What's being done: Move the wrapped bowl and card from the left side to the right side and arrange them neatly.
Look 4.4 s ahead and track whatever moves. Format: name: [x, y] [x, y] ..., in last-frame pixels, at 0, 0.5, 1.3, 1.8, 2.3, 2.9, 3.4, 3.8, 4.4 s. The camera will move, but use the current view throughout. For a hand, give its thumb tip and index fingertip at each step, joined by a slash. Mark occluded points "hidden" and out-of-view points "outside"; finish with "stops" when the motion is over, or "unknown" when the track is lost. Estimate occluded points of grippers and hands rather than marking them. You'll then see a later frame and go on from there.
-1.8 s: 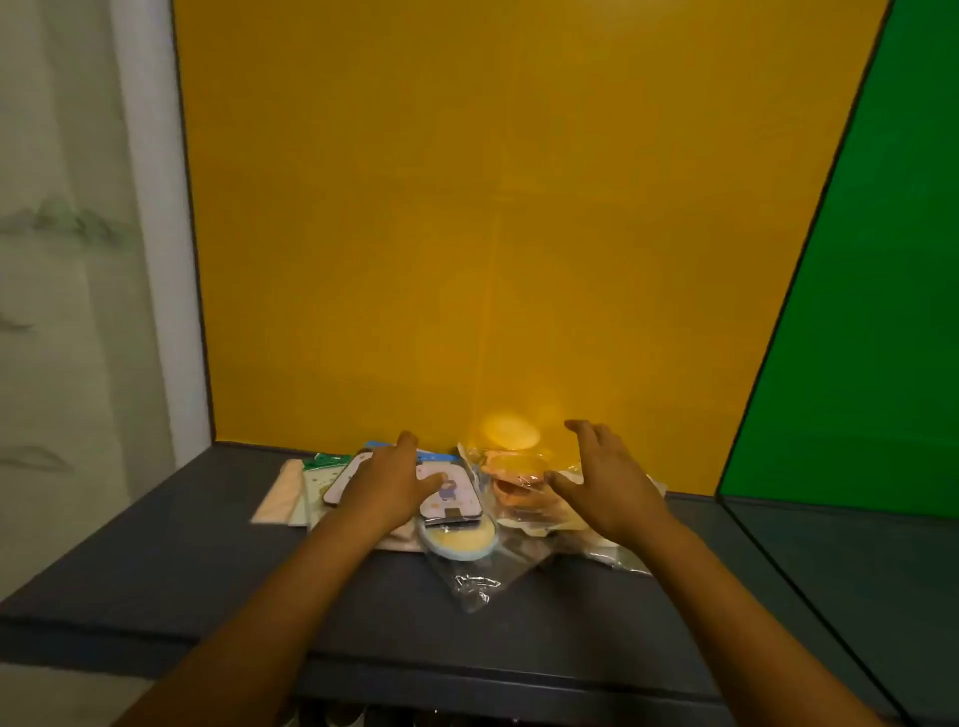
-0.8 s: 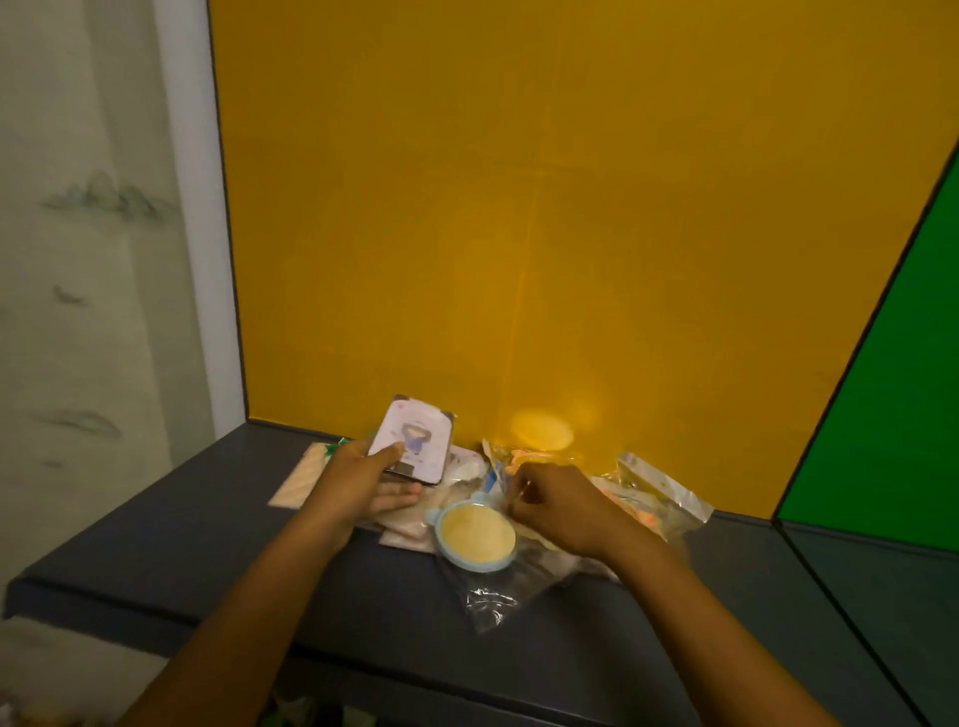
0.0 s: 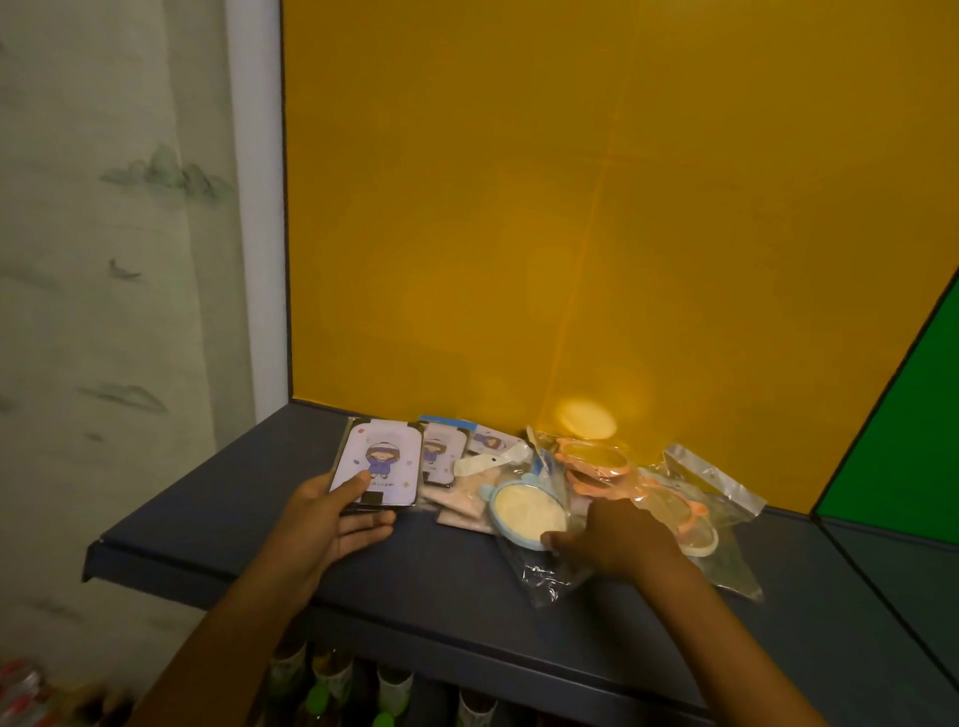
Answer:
white cartoon girl card: [379, 463] [400, 466] [361, 471] [420, 461] [698, 517] outside outside outside outside
wrapped round blue-rimmed mirror: [529, 513] [518, 503] [494, 487] [558, 473] [882, 560] outside outside outside outside
left hand: [375, 472]/[374, 469] [394, 477]/[396, 472] [353, 486]/[353, 484] [410, 472]/[408, 461] [676, 549]/[688, 532] outside outside outside outside/[945, 571]
right hand: [541, 532]/[585, 532] [500, 522]/[563, 492] [495, 495]/[535, 483] [593, 471]/[606, 465] outside outside outside outside outside

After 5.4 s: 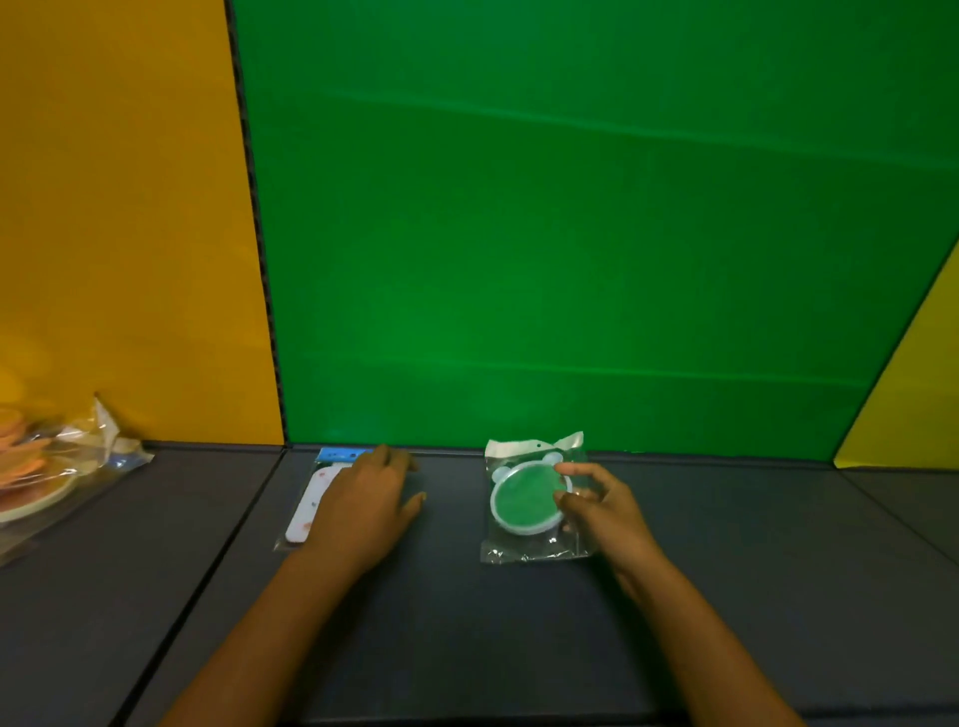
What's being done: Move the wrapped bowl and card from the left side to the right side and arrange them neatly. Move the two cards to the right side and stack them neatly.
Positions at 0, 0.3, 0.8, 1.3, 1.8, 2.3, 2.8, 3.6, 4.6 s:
wrapped round blue-rimmed mirror: [530, 498] [520, 499] [511, 492] stops
left hand: [429, 486]/[419, 454] [431, 496]/[418, 464] [393, 510]/[375, 474] [58, 566]/[45, 518] outside outside outside outside outside
right hand: [559, 500]/[555, 473] [545, 504]/[542, 487] [514, 484]/[518, 448] [246, 514]/[281, 448] outside outside outside outside outside

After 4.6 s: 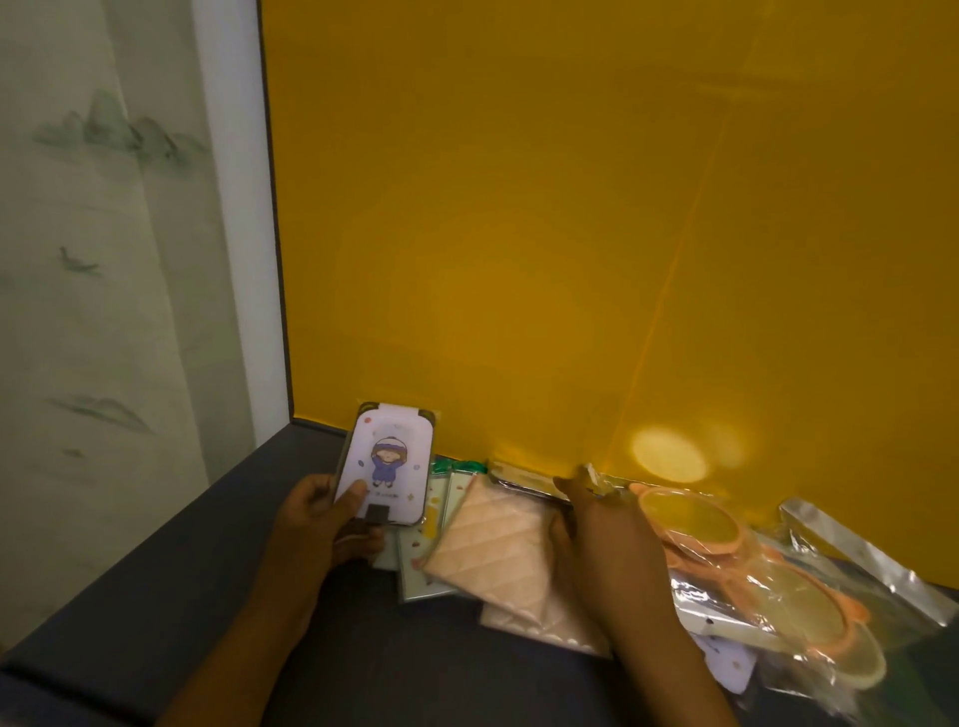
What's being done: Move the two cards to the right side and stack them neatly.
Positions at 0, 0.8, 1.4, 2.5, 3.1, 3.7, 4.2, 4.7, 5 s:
white cartoon girl card: [387, 463] [402, 456] [655, 534] outside outside outside outside hidden hidden
white cartoon girl card: [532, 481] [550, 477] [884, 586] outside outside outside outside outside outside
left hand: [365, 483]/[360, 483] [382, 487]/[377, 482] [637, 592]/[634, 551] outside outside outside outside outside outside
right hand: [561, 509]/[554, 483] [570, 473]/[580, 457] outside outside outside outside outside outside outside

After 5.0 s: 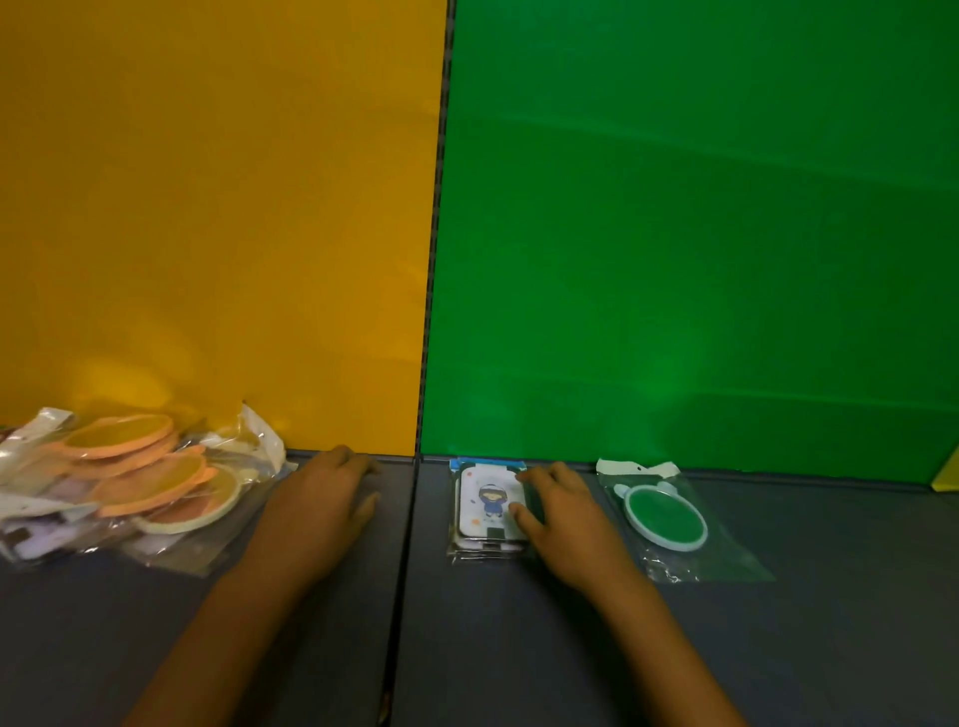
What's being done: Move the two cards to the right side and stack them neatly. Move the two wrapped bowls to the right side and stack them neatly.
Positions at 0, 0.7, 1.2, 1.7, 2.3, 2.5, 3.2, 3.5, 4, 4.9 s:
wrapped round orange-rimmed mirror: [117, 435] [117, 435] [117, 435] [117, 435] [117, 435] [117, 435] [124, 434] [74, 429] outside outside
left hand: [382, 487]/[384, 456] [145, 705]/[138, 640] outside outside outside outside [79, 426]/[75, 408] [16, 428]/outside outside outside
right hand: [511, 498]/[517, 466] [360, 624]/[384, 552] [0, 681]/[89, 586] outside [48, 462]/[101, 438] [113, 428]/[150, 408] [139, 415]/[171, 400] [147, 413]/[181, 394] [167, 420]/[177, 404] [131, 427]/[152, 431]

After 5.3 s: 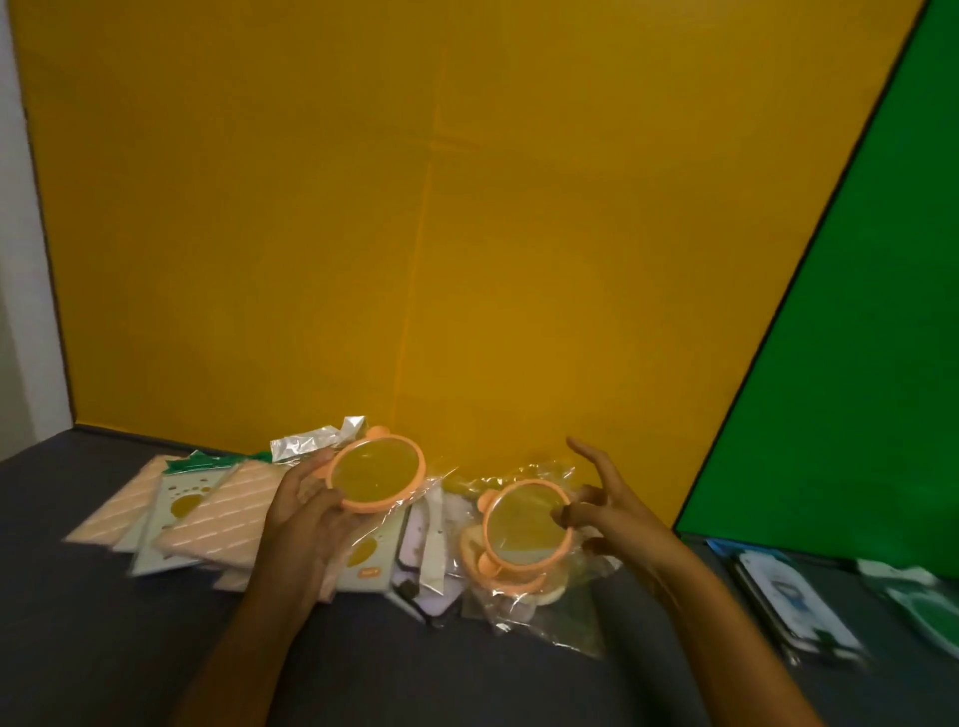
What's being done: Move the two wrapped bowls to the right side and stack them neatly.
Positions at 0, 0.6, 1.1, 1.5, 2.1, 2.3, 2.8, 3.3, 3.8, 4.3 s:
wrapped round orange-rimmed mirror: [376, 472] [458, 531] [703, 642] outside [917, 618] [904, 600] [888, 593] outside outside [952, 615]
wrapped round orange-rimmed mirror: [527, 525] [649, 577] [912, 684] outside outside outside outside outside outside outside
left hand: [347, 493]/[341, 450] [428, 554]/[426, 499] [705, 678]/[671, 588] outside/[907, 698] [931, 633]/[904, 576] [918, 608]/[892, 555] [917, 608]/[884, 561] outside/[957, 592] outside outside/[951, 591]
right hand: [554, 515]/[563, 444] [707, 594]/[713, 581] outside outside outside outside outside outside outside outside

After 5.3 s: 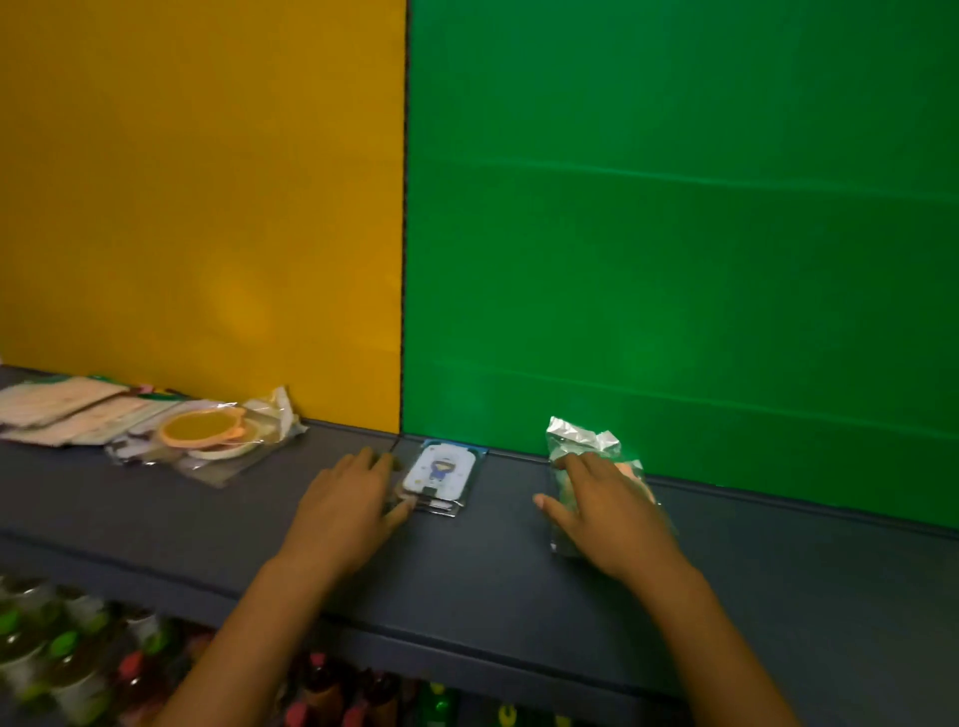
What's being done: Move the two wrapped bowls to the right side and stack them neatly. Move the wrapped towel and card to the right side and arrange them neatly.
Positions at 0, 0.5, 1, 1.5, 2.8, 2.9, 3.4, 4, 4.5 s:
wrapped pink quilted towel: [52, 399] [52, 399] [52, 399] [52, 399] [40, 403] [35, 402] outside stops
pale green fruit-print card: hidden hidden hidden hidden [37, 402] [37, 402] [37, 402] [8, 390] [22, 404]
left hand: [419, 494]/[405, 457] [95, 538]/[97, 496] outside outside outside outside outside stops
right hand: [535, 491]/[554, 461] [243, 507]/[289, 468] [91, 456]/[130, 427] [78, 398]/[109, 374] [78, 387]/[100, 379] [81, 388]/[103, 379] [53, 390]/[77, 383] [20, 404]/[54, 408] [65, 402]/[70, 414]

